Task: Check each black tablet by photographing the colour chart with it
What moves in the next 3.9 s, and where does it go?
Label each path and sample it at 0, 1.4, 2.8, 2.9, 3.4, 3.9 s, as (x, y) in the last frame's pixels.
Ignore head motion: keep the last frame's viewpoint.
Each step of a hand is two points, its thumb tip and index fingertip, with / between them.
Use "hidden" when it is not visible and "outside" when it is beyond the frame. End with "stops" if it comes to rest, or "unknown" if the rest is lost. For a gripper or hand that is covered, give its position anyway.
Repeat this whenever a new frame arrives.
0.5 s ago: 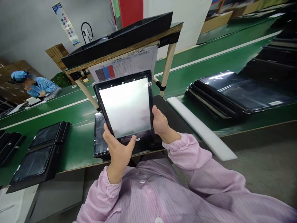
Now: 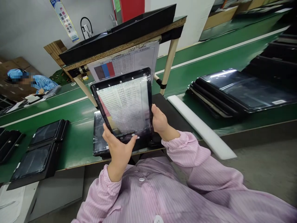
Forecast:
black tablet: (124, 110) (166, 116) (163, 115) (163, 115) (162, 113) (162, 111)
black tablet: (99, 135) (99, 135) (99, 135) (99, 135) (99, 135) (112, 130)
right hand: (151, 103)/(138, 107) (183, 85)/(168, 87) (179, 108)/(171, 112) (183, 106)/(175, 108) unknown

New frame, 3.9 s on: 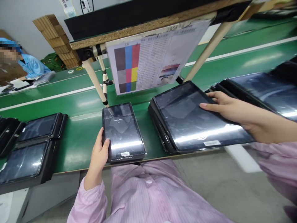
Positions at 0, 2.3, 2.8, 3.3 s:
black tablet: (195, 116) outside (279, 74) (279, 74)
left hand: (106, 138)/(102, 128) outside (150, 164)/(155, 154) (131, 108)/(127, 107)
right hand: (200, 102)/(199, 98) outside unknown

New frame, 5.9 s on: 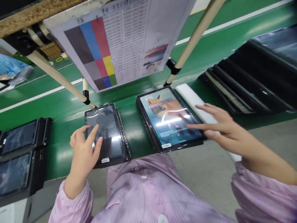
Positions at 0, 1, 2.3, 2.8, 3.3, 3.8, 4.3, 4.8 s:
white foam strip: (204, 115) (160, 119) hidden (147, 122) (156, 118) (162, 115) (191, 114) (271, 129)
left hand: (99, 137)/(97, 126) (102, 168)/(105, 157) (107, 172)/(109, 157) (100, 180)/(102, 168) (105, 169)/(105, 155) (100, 171)/(100, 158) (133, 172)/(138, 162) (182, 150)/(184, 140)
right hand: (200, 127)/(187, 122) (173, 121)/(163, 116) unknown

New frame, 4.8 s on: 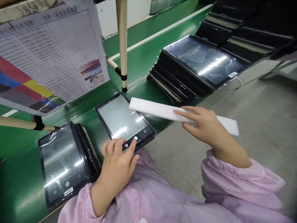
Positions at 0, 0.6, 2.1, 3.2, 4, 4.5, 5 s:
black tablet: (64, 163) (64, 163) (64, 159) (56, 155) (70, 136) (67, 138) (51, 156)
white foam strip: (183, 116) (183, 114) (160, 114) stops
left hand: (133, 152)/(134, 142) (120, 165)/(125, 154) (52, 190)/(34, 177) (17, 220)/(12, 199) (90, 172)/(14, 197) (65, 197)/(26, 181) (27, 197)/(10, 185)
right hand: (184, 119)/(175, 112) (184, 118)/(174, 111) (142, 128)/(140, 113) (98, 174)/(92, 128) (102, 139)/(86, 132) (97, 143)/(81, 133) (51, 194)/(43, 124)

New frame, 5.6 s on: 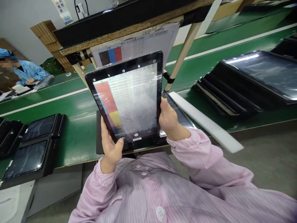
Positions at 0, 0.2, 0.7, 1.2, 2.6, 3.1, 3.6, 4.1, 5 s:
black tablet: (129, 101) (128, 100) (126, 101) (125, 112) (105, 129) stops
black tablet: (182, 118) (182, 118) (182, 118) (182, 118) (164, 115) (166, 114) (169, 112) (134, 103) (131, 103)
left hand: (122, 137)/(102, 117) (137, 138)/(101, 119) (139, 138)/(97, 123) (103, 129)/(101, 116) (161, 138)/(150, 122) unknown
right hand: (165, 96)/(142, 96) (166, 97)/(142, 96) (167, 99)/(141, 98) (167, 108)/(151, 84) unknown

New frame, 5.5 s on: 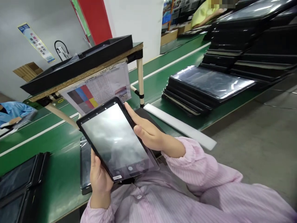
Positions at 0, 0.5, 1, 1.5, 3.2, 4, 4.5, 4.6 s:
black tablet: (116, 141) (146, 131) (145, 131) (145, 131) (102, 147) (95, 159) (138, 149) (139, 140)
left hand: (95, 154)/(92, 144) (126, 134)/(127, 129) (113, 159)/(111, 148) (92, 157)/(90, 153) (97, 169)/(86, 152) (80, 172)/(79, 163) unknown
right hand: (134, 128)/(124, 103) (155, 102)/(144, 102) (146, 128)/(141, 129) (151, 125)/(147, 126) unknown

